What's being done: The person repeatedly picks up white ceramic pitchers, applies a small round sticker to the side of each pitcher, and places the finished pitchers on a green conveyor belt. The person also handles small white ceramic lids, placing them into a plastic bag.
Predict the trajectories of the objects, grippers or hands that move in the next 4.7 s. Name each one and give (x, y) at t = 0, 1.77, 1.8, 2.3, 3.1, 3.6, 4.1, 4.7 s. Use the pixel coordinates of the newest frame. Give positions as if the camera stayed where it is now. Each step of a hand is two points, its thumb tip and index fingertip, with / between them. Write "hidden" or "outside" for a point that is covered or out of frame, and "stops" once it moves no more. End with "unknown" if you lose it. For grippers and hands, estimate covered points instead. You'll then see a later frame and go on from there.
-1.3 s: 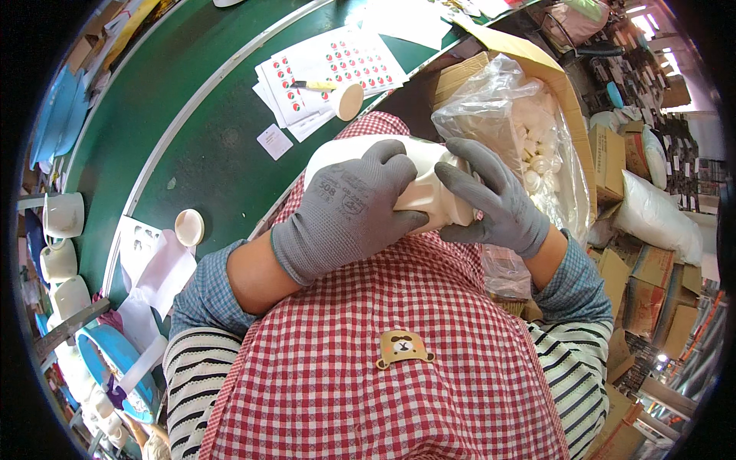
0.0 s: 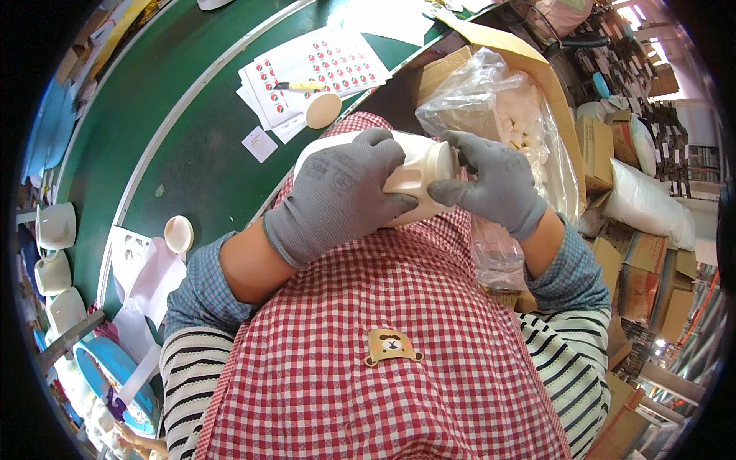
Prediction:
white pitcher: (370, 178) (196, 95) stops
white screw lid: (445, 169) (171, 78) stops
yellow utility knife: (299, 86) (301, 85) (300, 80) (332, 72) (329, 76) (324, 78) (332, 69) (327, 76)
left hand: (403, 203)/(389, 164) (207, 147)/(185, 145) (210, 160)/(188, 156) (296, 110)/(298, 94) (305, 113)/(305, 98) stops
right hand: (432, 196)/(445, 127) (306, 86)/(305, 83) (307, 82)/(305, 79) (332, 73)/(334, 75) (324, 82)/(333, 79) (315, 82)/(327, 77) (325, 75)/(333, 71) (322, 80)/(328, 75)

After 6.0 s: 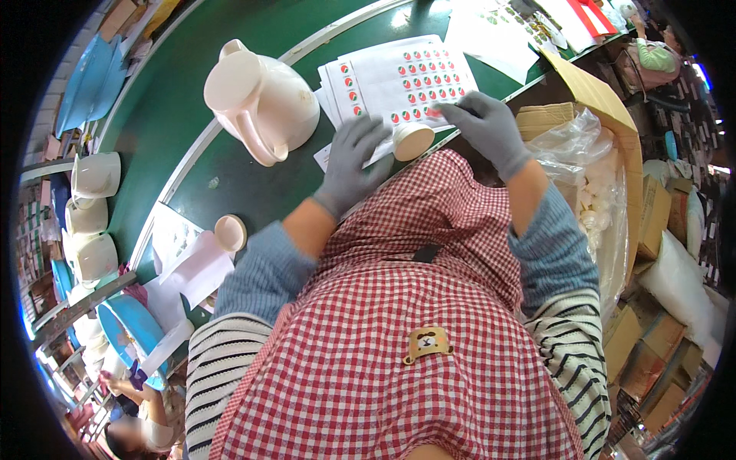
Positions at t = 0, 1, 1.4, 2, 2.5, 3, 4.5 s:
white pitcher: (265, 102) (365, 237) (359, 236) (359, 238) (339, 230) (281, 29) outside
white screw lid: (232, 82) (352, 165) (342, 169) (337, 177) (310, 173) outside outside
yellow utility knife: (452, 112) hidden hidden hidden hidden (419, 86) (423, 88)
round red and green sticker: (434, 113) (394, 271) (378, 266) (373, 268) (337, 261) (296, 71) hidden
left hand: (381, 161)/(381, 137) (369, 183)/(373, 176) (374, 183)/(379, 173) (370, 185)/(377, 174) (321, 178)/(333, 166) (298, 32)/(295, 23) (369, 225)/(384, 207)
right hand: (442, 112)/(453, 118) (400, 270)/(412, 268) (381, 269)/(406, 260) (383, 258)/(426, 245) (411, 208)/(443, 182) (425, 86)/(444, 66) (593, 204)/(594, 200)

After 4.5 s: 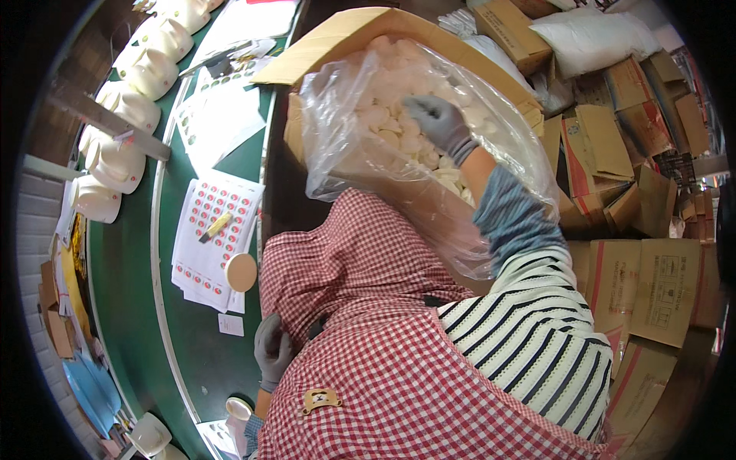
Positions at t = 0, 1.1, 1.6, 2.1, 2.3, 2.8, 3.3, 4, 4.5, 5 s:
white pitcher: (149, 435) (149, 435) (149, 435) (154, 435) (153, 427) (154, 389) (181, 353) (221, 364) (280, 353) (272, 361)
white screw lid: hidden (387, 262) (315, 348) (439, 194) (460, 208) (375, 199) (335, 250) (316, 303) (300, 360) (298, 358)
left hand: (284, 337)/(275, 321) (276, 326)/(267, 316) (158, 408)/(156, 410) (153, 436)/(140, 446) (157, 437)/(144, 443) (154, 405)/(142, 403) (178, 364)/(152, 361) (224, 399)/(222, 390) (293, 389)/(284, 380) (293, 395)/(283, 384)
right hand: (402, 121)/(404, 113) (421, 244)/(401, 229) (350, 327)/(320, 293) (455, 191)/(460, 153) (462, 205)/(470, 166) (382, 200)/(385, 154) (344, 253)/(331, 195) (342, 308)/(308, 231) (332, 354)/(274, 319) (344, 351)/(279, 350)

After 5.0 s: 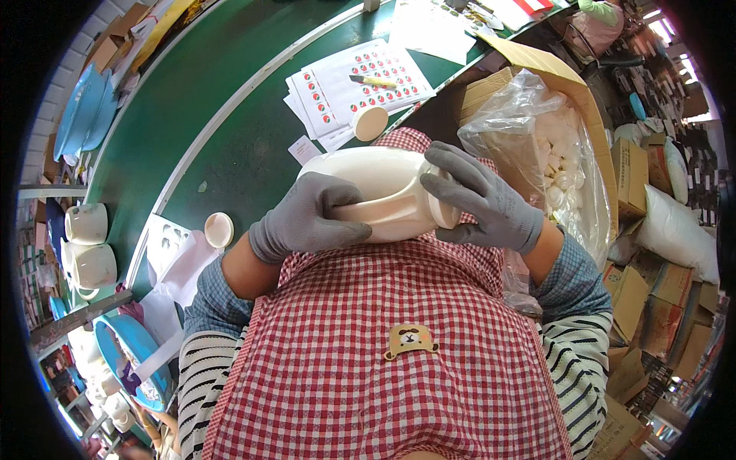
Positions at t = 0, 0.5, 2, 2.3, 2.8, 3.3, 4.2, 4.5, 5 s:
white pitcher: (370, 193) (370, 191) (232, 106) (255, 107) (250, 117) (250, 117) (250, 117) (250, 117) (252, 108)
white screw lid: (446, 195) (442, 183) (189, 83) (233, 88) (227, 99) (227, 99) (227, 99) (227, 99) (233, 87)
yellow utility knife: (374, 80) (374, 80) (374, 80) (372, 81) (380, 70) (373, 97) (367, 103) (375, 86) (401, 135)
round red and green sticker: hidden hidden hidden hidden hidden hidden (359, 110) (362, 91) (384, 131)
left hand: (360, 237)/(354, 222) (372, 233)/(362, 222) (233, 141)/(224, 129) (278, 147)/(269, 139) (322, 171)/(322, 159) (347, 126)/(349, 108) (347, 126)/(346, 106) (346, 125)/(345, 103) (280, 145)/(277, 141)
right hand: (439, 240)/(421, 180) (441, 212)/(441, 140) (443, 111)/(438, 103) (384, 89)/(386, 76) (379, 74)/(383, 74) (370, 97)/(376, 96) (357, 107)/(370, 101) (365, 88)/(381, 90) (393, 120)/(402, 131)

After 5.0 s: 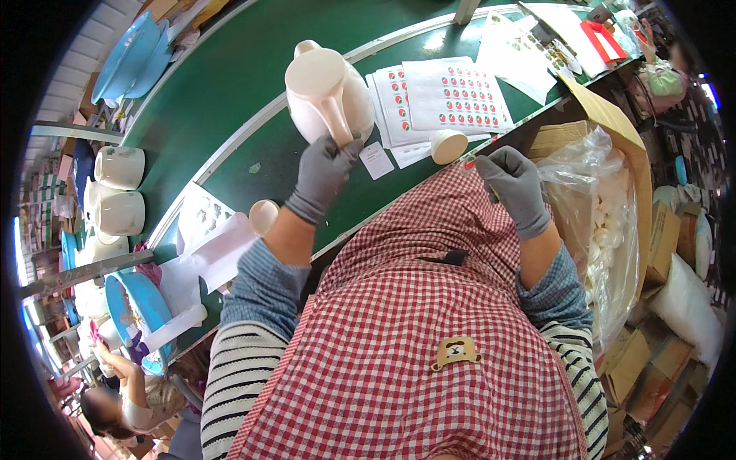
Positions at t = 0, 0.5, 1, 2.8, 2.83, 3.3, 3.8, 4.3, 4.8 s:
white pitcher: (329, 99) (401, 215) (400, 211) (320, 38) (321, 26) outside outside stops
white screw lid: (315, 72) (395, 145) (393, 144) outside outside outside outside outside outside
yellow utility knife: (485, 175) hidden hidden (457, 107) stops
round red and green sticker: (468, 166) (439, 248) (412, 245) (339, 68) (339, 56) hidden hidden hidden hidden
left hand: (354, 147)/(350, 142) (409, 161)/(412, 167) (414, 157)/(420, 162) (330, 28)/(329, 28) (333, 14)/(330, 15) outside outside (366, 114)/(364, 91) (358, 173)/(355, 142)
right hand: (481, 158)/(485, 169) (447, 239)/(460, 241) (417, 241)/(437, 235) (469, 103)/(485, 91) (470, 105)/(485, 94) (468, 120)/(483, 105) (461, 121)/(478, 107) (522, 130)/(535, 115) (557, 242)/(570, 235)

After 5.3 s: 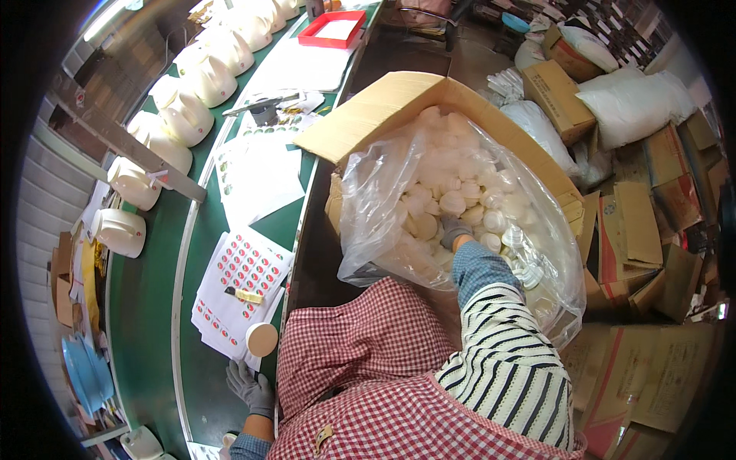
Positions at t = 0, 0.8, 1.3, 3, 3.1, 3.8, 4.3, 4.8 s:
white pitcher: outside outside outside (215, 394) (217, 399) (272, 424) stops
white screw lid: hidden (396, 376) (388, 373) (329, 395) (318, 407) (303, 423) (306, 408) (301, 418)
left hand: (260, 376)/(239, 361) (218, 383)/(200, 376) outside (211, 415)/(207, 411) (223, 418)/(218, 415) (300, 456)/(283, 447) (305, 452)/(287, 444) (309, 454)/(290, 444)
right hand: (443, 241)/(444, 220) (391, 373)/(374, 356) (381, 381)/(376, 354) (337, 407)/(315, 355) (322, 428)/(298, 358) (333, 430)/(269, 409) (319, 430)/(282, 377) (316, 433)/(274, 393)

